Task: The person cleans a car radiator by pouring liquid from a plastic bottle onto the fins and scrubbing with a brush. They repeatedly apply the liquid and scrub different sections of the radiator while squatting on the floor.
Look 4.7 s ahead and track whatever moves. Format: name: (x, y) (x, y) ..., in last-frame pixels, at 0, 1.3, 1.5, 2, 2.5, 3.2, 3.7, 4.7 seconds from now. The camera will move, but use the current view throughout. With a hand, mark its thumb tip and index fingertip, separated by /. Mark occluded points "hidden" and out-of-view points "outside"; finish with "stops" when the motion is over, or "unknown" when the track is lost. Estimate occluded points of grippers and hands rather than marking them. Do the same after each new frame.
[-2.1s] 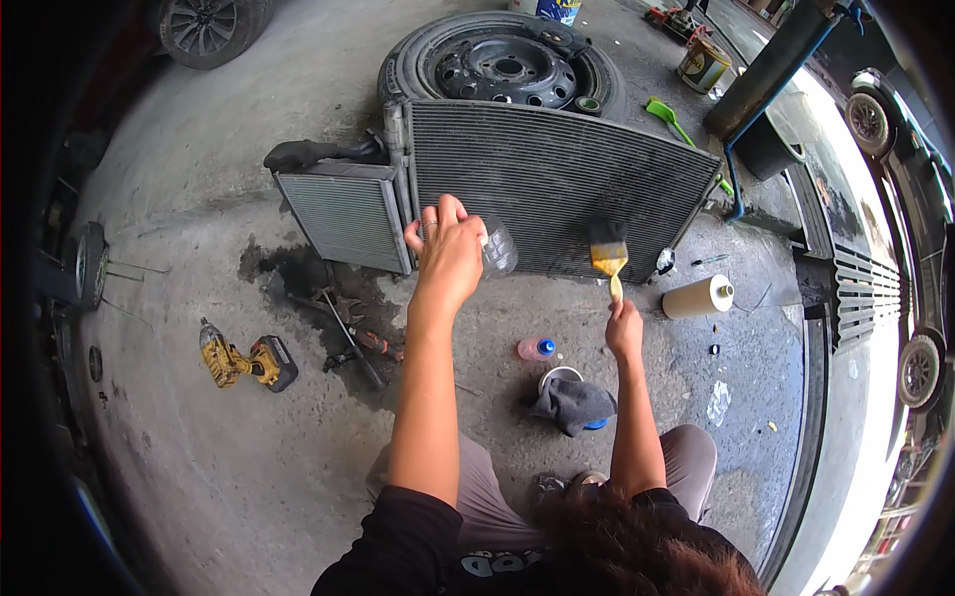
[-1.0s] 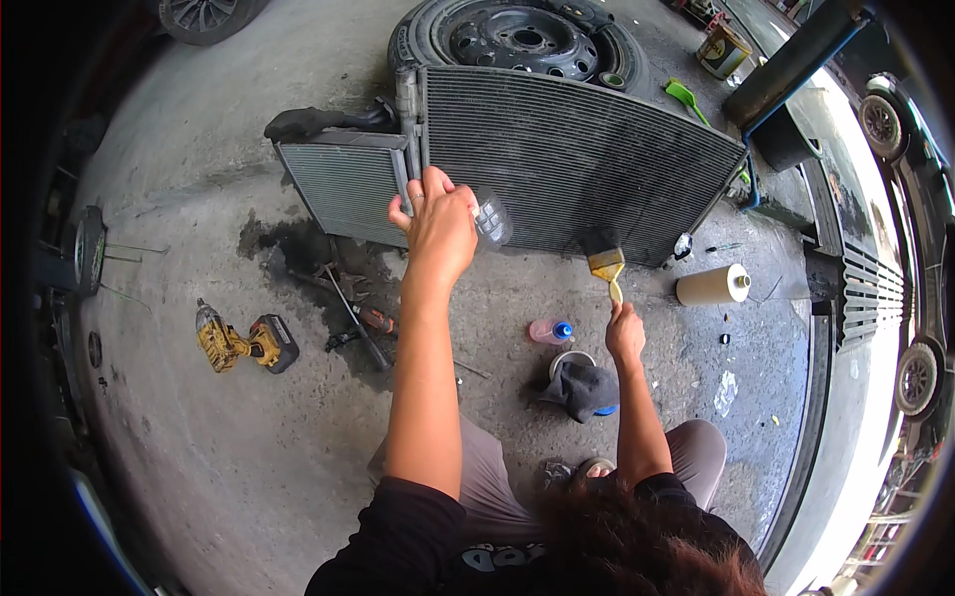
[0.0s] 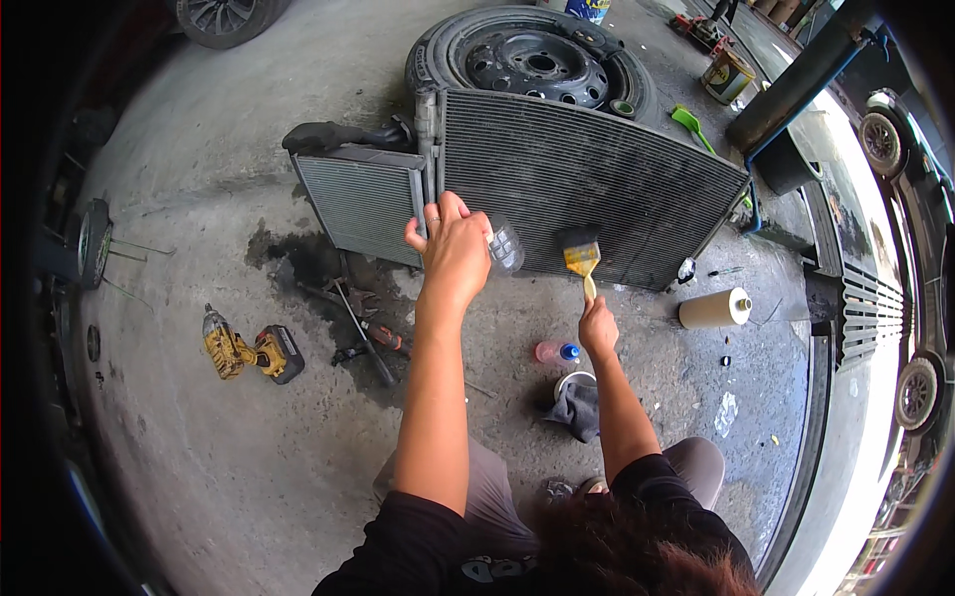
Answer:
yellow-handled paintbrush: (583, 264) (533, 161) (721, 195) (462, 138) (646, 176) (513, 237) (498, 260) (583, 228)
clear cut-off plastic bottle: (504, 247) (494, 247) (482, 245) (482, 251) (472, 247) (471, 251) (467, 257) (495, 259)
left hand: (473, 243)/(483, 240) (470, 243)/(474, 240) (459, 242)/(462, 238) (457, 237)/(461, 241) (449, 245)/(455, 243) (447, 250)/(454, 252) (447, 254)/(454, 256) (477, 257)/(482, 253)
right hand: (590, 295)/(597, 304) (566, 201)/(576, 213) (722, 218)/(725, 234) (494, 169)/(503, 182) (642, 212)/(646, 223) (547, 241)/(557, 237) (524, 262)/(534, 259) (623, 255)/(627, 259)

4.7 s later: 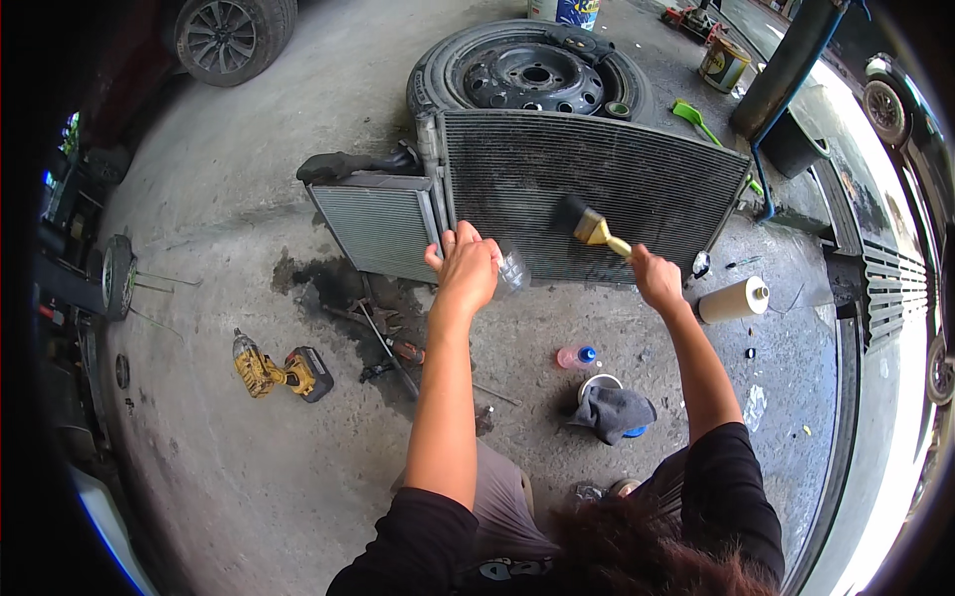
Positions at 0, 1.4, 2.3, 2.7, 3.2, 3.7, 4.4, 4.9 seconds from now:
yellow-handled paintbrush: (597, 232) (589, 192) (553, 240) (548, 266) (535, 249) (504, 223) (542, 270) (533, 265)
clear cut-off plastic bottle: (510, 268) (534, 168) (467, 303) (483, 273) (468, 272) (439, 281) (454, 274) (450, 274)
left hand: (493, 267)/(497, 263) (526, 140)/(528, 141) (440, 290)/(447, 289) (449, 278)/(458, 274) (437, 274)/(444, 272) (420, 275)/(423, 272) stops
right hand: (638, 255)/(643, 259) (618, 214)/(624, 212) (600, 243)/(585, 228) (587, 255)/(571, 242) (581, 250)/(562, 234) (559, 240)/(538, 222) (587, 278)/(567, 260) (560, 265)/(561, 255)

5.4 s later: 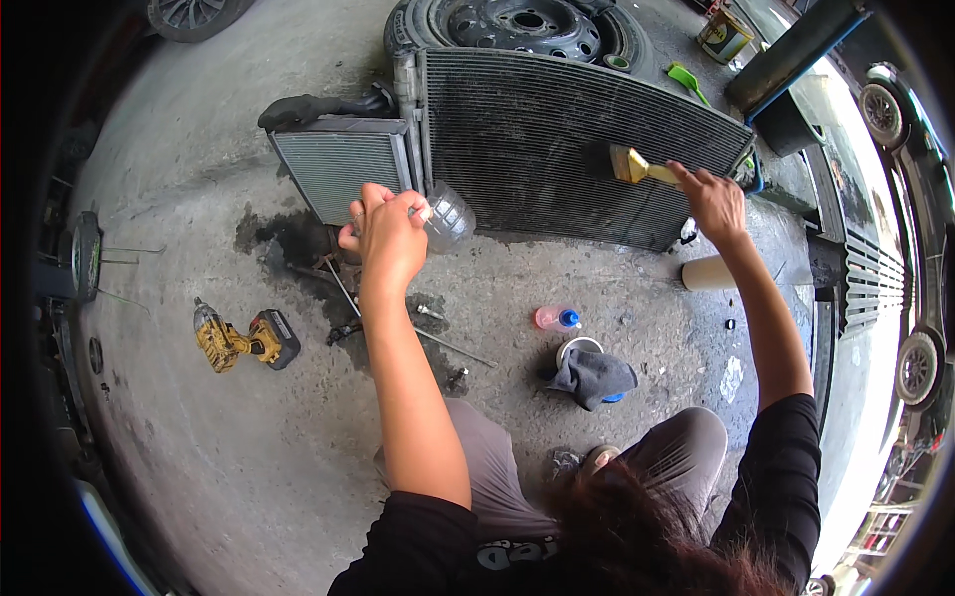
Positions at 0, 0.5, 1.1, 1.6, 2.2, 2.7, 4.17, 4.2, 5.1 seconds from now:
yellow-handled paintbrush: (637, 167) (577, 213) (582, 123) (565, 127) (604, 140) (646, 153) (649, 252) (650, 248) (688, 202)
clear cut-off plastic bottle: (448, 218) (454, 231) (482, 227) (476, 218) (514, 209) (515, 215) (575, 233) (585, 235) (663, 169)
left hand: (414, 220)/(423, 218) (422, 229)/(432, 226) (455, 222)/(458, 220) (449, 218)/(454, 215) (481, 213)/(489, 210) (483, 214)/(487, 211) (555, 227)/(561, 226) (565, 227)/(571, 227) (668, 144)/(668, 145)
right hand: (686, 186)/(670, 167) (630, 226)/(611, 206) (629, 165)/(618, 140) (612, 176)/(603, 152) (647, 191)/(641, 167) (661, 211)/(670, 192) (657, 280)/(650, 283) (663, 275)/(654, 280) (705, 221)/(702, 226)

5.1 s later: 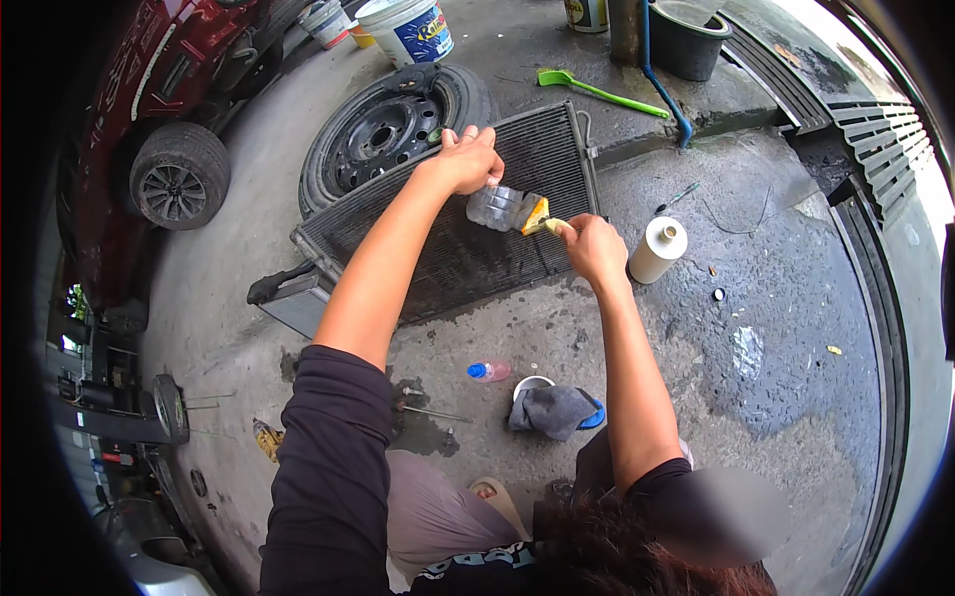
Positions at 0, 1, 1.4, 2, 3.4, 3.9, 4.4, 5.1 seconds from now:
yellow-handled paintbrush: (539, 219) (545, 236) (546, 224) (572, 169) (519, 306) (432, 332) (570, 279) (585, 268)
clear cut-off plastic bottle: (497, 207) (405, 317) (385, 311) (389, 308) (371, 310) (359, 311) (349, 310) (341, 317)
pink bottle with blue cap: (491, 371) (491, 371) (491, 371) (491, 371) (455, 399) (369, 417) stops
left hand: (487, 183)/(488, 184) (380, 318)/(381, 316) (365, 313)/(366, 312) (364, 311)/(365, 310) (355, 310)/(356, 308) (339, 313)/(339, 312) (330, 311)/(332, 310) (322, 320)/(325, 319)
right hand: (564, 227)/(574, 229) (551, 266)/(556, 274) (555, 265)/(557, 278) (573, 208)/(576, 224) (541, 312)/(542, 331) (449, 341)/(458, 348) (564, 310)/(572, 311) (581, 287)/(582, 297)

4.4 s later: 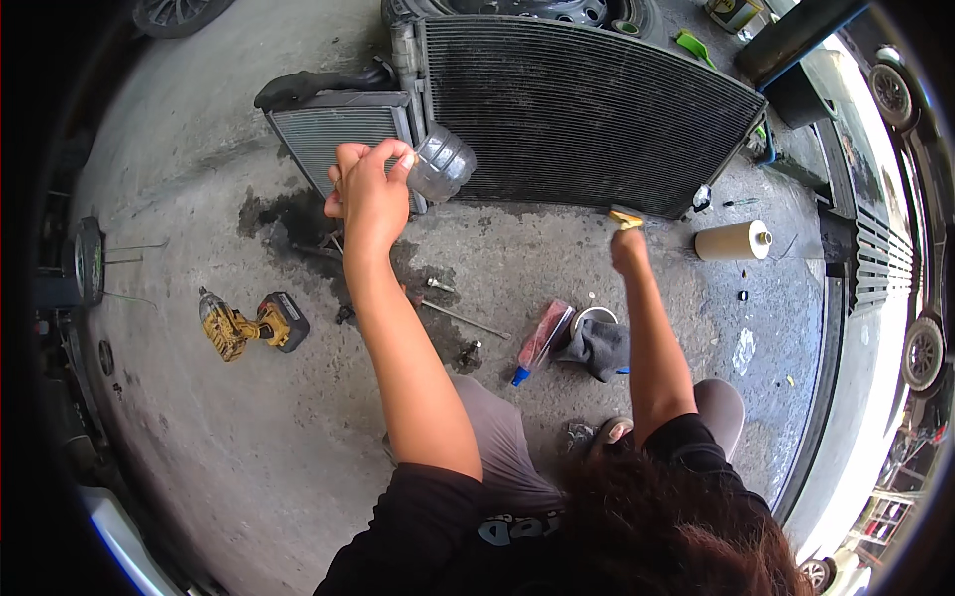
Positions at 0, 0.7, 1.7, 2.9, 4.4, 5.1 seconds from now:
yellow-handled paintbrush: (628, 221) (650, 217) (466, 221) (688, 193) (657, 155) (463, 62)
clear cut-off plastic bottle: (442, 165) (425, 171) (396, 186) (403, 184) (376, 189) (362, 199)
left hand: (410, 157)/(409, 156) (392, 167)/(392, 167) (369, 186)/(370, 183) (377, 180)/(378, 176) (343, 192)/(344, 190) (329, 201)/(333, 198)
right hand: (612, 248)/(617, 251) (638, 232)/(637, 243) (454, 250)/(454, 261) (683, 199)/(678, 217) (667, 177)/(660, 193) (475, 119)/(474, 145)

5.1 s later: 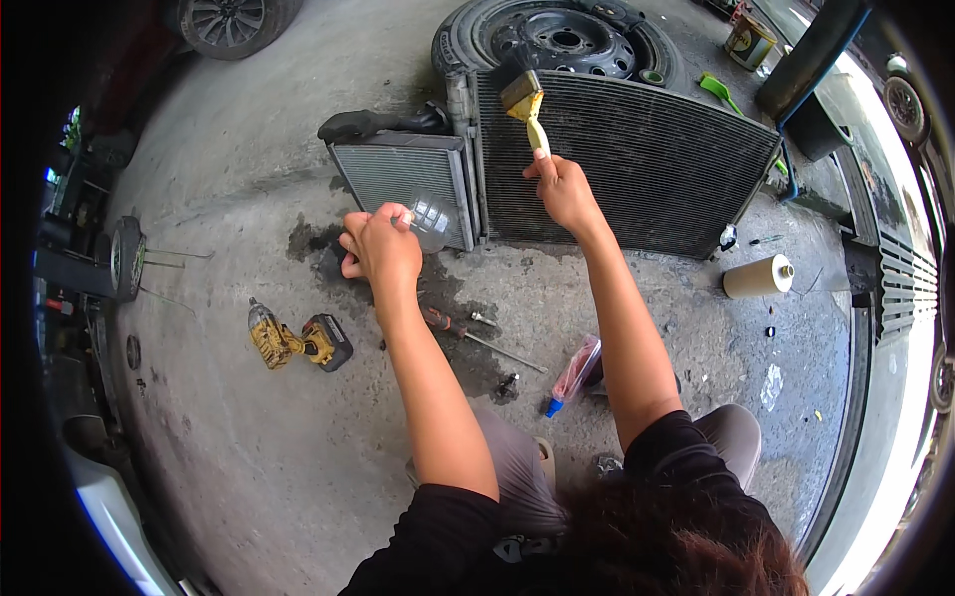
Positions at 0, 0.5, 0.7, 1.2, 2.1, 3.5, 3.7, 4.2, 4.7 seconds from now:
yellow-handled paintbrush: (527, 106) (528, 169) (528, 149) (679, 148) (789, 173) (677, 184) (741, 219) (690, 234) (647, 226)
clear cut-off plastic bottle: (431, 222) (436, 216) (443, 210) (455, 210) (451, 205) (472, 216) (528, 209) (578, 225) (586, 226)
left hand: (401, 220)/(405, 218) (405, 218)/(409, 215) (411, 214)/(414, 213) (426, 211)/(428, 210) (424, 205)/(425, 205) (449, 219)/(455, 214) (505, 208)/(512, 205) (560, 224)/(566, 222) (567, 218)/(568, 219)
right hand: (537, 159)/(534, 183) (552, 193)/(563, 210) (554, 190)/(566, 205) (707, 186)/(711, 205) (780, 182)/(781, 198) (701, 215)/(702, 223) (750, 244)/(749, 254) (712, 256)/(717, 268) (679, 244)/(681, 248)

